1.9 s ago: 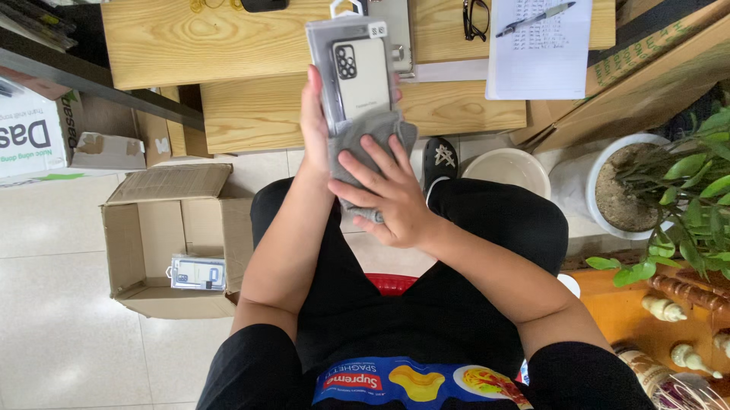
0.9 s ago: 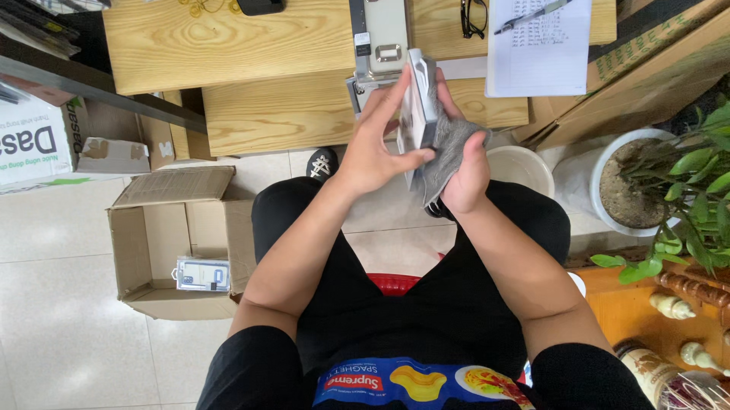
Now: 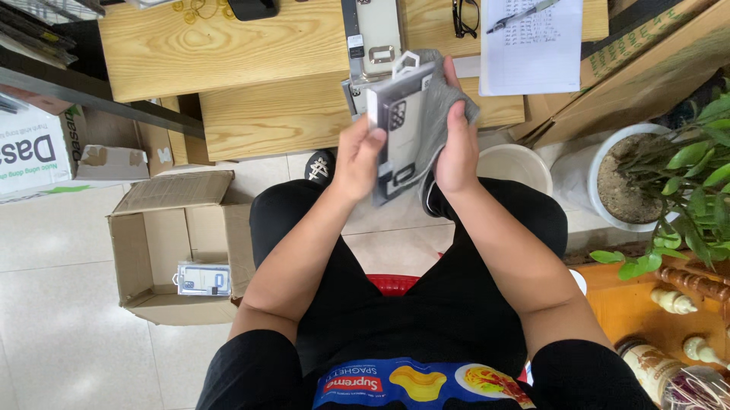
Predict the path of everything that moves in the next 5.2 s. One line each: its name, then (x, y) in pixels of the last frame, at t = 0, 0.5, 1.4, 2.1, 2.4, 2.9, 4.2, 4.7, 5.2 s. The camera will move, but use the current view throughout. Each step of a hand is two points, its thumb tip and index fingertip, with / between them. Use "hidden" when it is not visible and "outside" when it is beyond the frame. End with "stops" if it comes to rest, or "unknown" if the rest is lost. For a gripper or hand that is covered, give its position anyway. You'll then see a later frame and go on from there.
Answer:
phone case in clear retail box: (401, 131) (340, 100) (392, 122) (386, 129) (387, 131) (386, 137) stops
gray cleaning cloth: (439, 114) (400, 146) (436, 128) (424, 129) (423, 127) (422, 124) (420, 123) stops
left hand: (382, 134)/(388, 151) (291, 87)/(308, 70) (354, 94)/(374, 101) (360, 99)/(372, 101) (360, 101)/(373, 101) (367, 107)/(378, 95) (366, 105)/(377, 92) (371, 106)/(377, 94) (373, 109)/(377, 99)
right hand: (461, 109)/(450, 68) (408, 135)/(394, 105) (454, 118)/(443, 78) (432, 114)/(430, 82) (422, 113)/(427, 82) (406, 121)/(420, 85) (402, 122)/(418, 86) (400, 122)/(416, 85) (398, 123)/(412, 86)

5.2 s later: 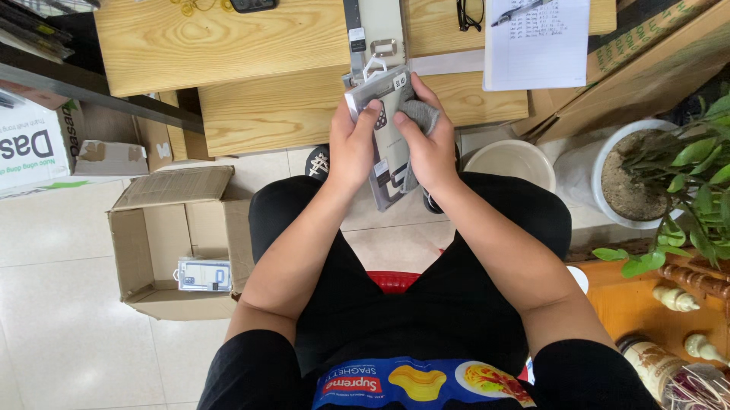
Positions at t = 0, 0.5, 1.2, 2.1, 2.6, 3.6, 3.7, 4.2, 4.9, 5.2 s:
phone case in clear retail box: (387, 137) (384, 139) (382, 137) (380, 135) (379, 136) (379, 135) (379, 135) (377, 134) (390, 128) (357, 109)
gray cleaning cloth: (416, 118) (411, 117) (403, 114) (399, 112) (398, 111) (396, 110) (396, 110) (396, 109) (438, 102) (410, 143)
left hand: (375, 106)/(379, 96) (378, 107)/(377, 95) (380, 109)/(374, 94) (380, 111)/(373, 97) (380, 111)/(374, 101) (382, 113)/(373, 107) (383, 113)/(372, 106) (377, 110)/(373, 104) (364, 98)/(381, 81) (317, 77)/(339, 70)
right hand: (400, 120)/(414, 82) (392, 117)/(405, 83) (388, 112)/(397, 82) (388, 111)/(391, 83) (389, 113)/(390, 84) (389, 112)/(389, 85) (389, 112)/(388, 85) (387, 110)/(389, 83) (454, 85)/(437, 53) (407, 141)/(401, 101)

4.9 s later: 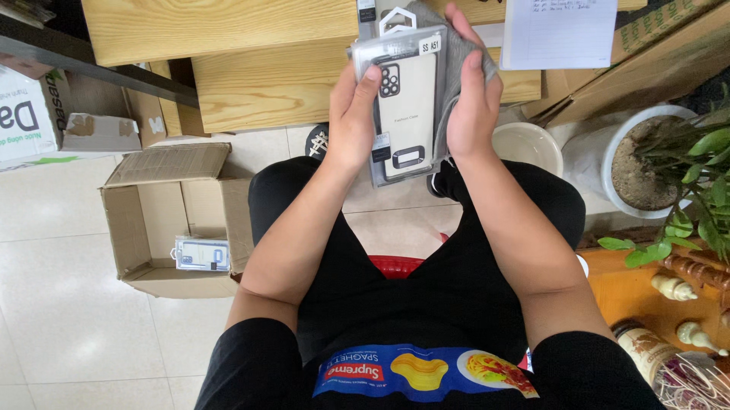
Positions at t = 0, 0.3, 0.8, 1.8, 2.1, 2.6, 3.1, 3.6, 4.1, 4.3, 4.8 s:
phone case in clear retail box: (400, 107) (366, 86) (384, 92) (329, 66) (332, 50) (375, 73) (406, 112) (406, 122) (410, 121) (406, 116) (367, 81)
gray cleaning cloth: (454, 80) (423, 125) (431, 117) (412, 140) (413, 132) (463, 74) (449, 53) (426, 72) (429, 71) (418, 79) (372, 113)
left hand: (374, 73)/(392, 54) (322, 47)/(346, 40) (352, 50)/(325, 4) (264, 31)/(301, 15) (272, 31)/(358, 6) (339, 58)/(396, 52) (399, 93)/(431, 70) (412, 98)/(427, 61) (404, 84)/(436, 62) (394, 88)/(420, 65) (317, 47)/(384, 46)
right hand: (474, 61)/(456, 23) (419, 123)/(415, 78) (425, 114)/(425, 69) (407, 135)/(394, 100) (416, 128)/(400, 94) (477, 97)/(468, 43) (414, 118)/(417, 53) (400, 131)/(422, 64) (394, 133)/(403, 64) (380, 144)/(385, 75) (351, 182)/(337, 132)

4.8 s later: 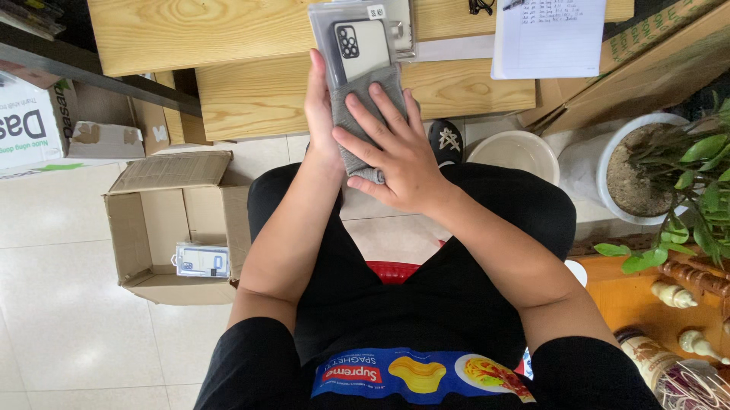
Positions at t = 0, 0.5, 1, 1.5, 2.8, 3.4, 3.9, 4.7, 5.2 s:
phone case in clear retail box: (363, 89) (350, 81) (343, 78) (343, 79) (349, 82) (353, 82) (357, 85) stops
gray cleaning cloth: (367, 120) (362, 122) (364, 120) (365, 118) (370, 115) (374, 116) (375, 123) (377, 133) (376, 133)
left hand: (315, 57)/(378, 56) (298, 52)/(366, 46) (288, 53)/(355, 49) (307, 52)/(359, 48) (311, 57)/(362, 46) (319, 56)/(371, 61) (334, 57)/(369, 60) (342, 63)/(368, 56) (339, 62)/(366, 55)
right hand: (348, 185)/(334, 138) (349, 182)/(335, 136) (349, 171)/(342, 127) (352, 168)/(350, 122) (362, 159)/(352, 115) (364, 154)/(356, 113) (362, 153)/(360, 112) stops

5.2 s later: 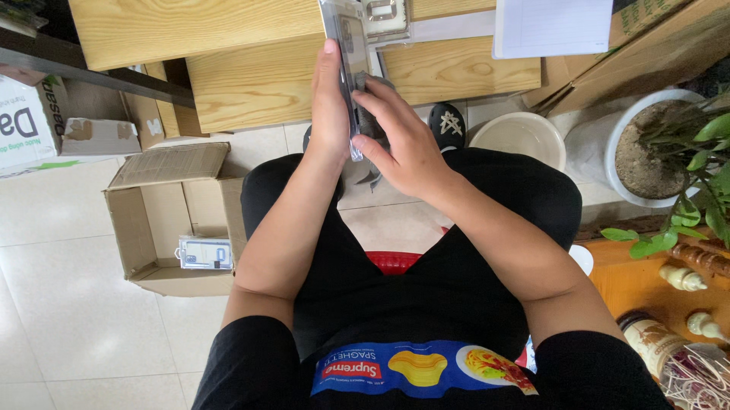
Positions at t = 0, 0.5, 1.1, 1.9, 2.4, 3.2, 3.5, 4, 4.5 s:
phone case in clear retail box: (351, 73) (354, 73) (304, 55) (383, 94) (405, 124) (283, 57) (324, 67) (312, 62) (341, 47)
gray cleaning cloth: (370, 123) (376, 119) (366, 137) (402, 51) (425, 65) (383, 146) (377, 107) (383, 116) (391, 99)
left hand: (328, 49)/(357, 40) (333, 50)/(360, 56) (259, 37)/(315, 42) (361, 64)/(401, 60) (397, 90)/(428, 75) (222, 52)/(264, 23) (274, 60)/(315, 43) (258, 55)/(307, 30) (313, 58)/(294, 20)
right hand: (358, 141)/(357, 99) (358, 140)/(361, 88) (368, 143)/(356, 121) (396, 99)/(392, 91) (386, 106)/(391, 45) (412, 114)/(389, 97) (357, 174)/(345, 124) (393, 113)/(390, 71) (392, 129)/(390, 86)

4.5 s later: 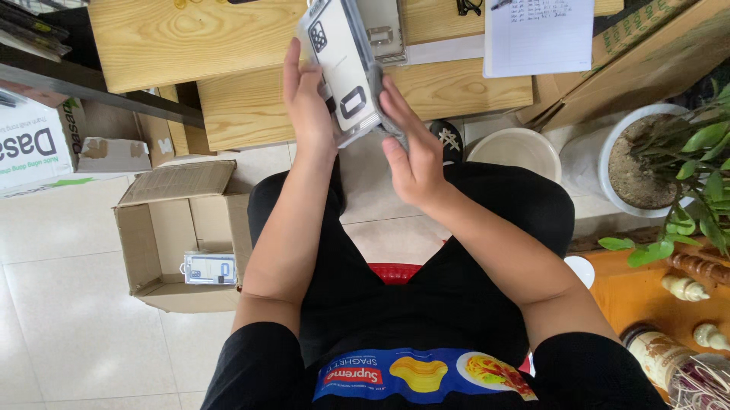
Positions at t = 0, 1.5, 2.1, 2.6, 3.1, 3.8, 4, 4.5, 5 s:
phone case in clear retail box: (341, 68) (361, 87) (407, 129) (350, 93) (400, 129) (405, 131) (394, 120) (305, 75) (298, 77)
gray cleaning cloth: (387, 114) (363, 115) (430, 52) (355, 131) (413, 60) (411, 64) (414, 59) (346, 124) (348, 137)
left hand: (315, 79)/(298, 46) (313, 81)/(377, 71) (389, 118)/(424, 123) (303, 70)/(369, 69) (394, 117)/(410, 133) (396, 120)/(402, 138) (379, 115)/(396, 126) (254, 72)/(318, 44) (246, 75)/(300, 52)
right hand: (388, 141)/(385, 102) (350, 176)/(338, 130) (432, 90)/(434, 39) (346, 199)/(326, 153) (413, 103)/(417, 48) (415, 98)/(413, 45) (407, 100)/(419, 48) (347, 170)/(334, 132) (349, 186)/(334, 150)

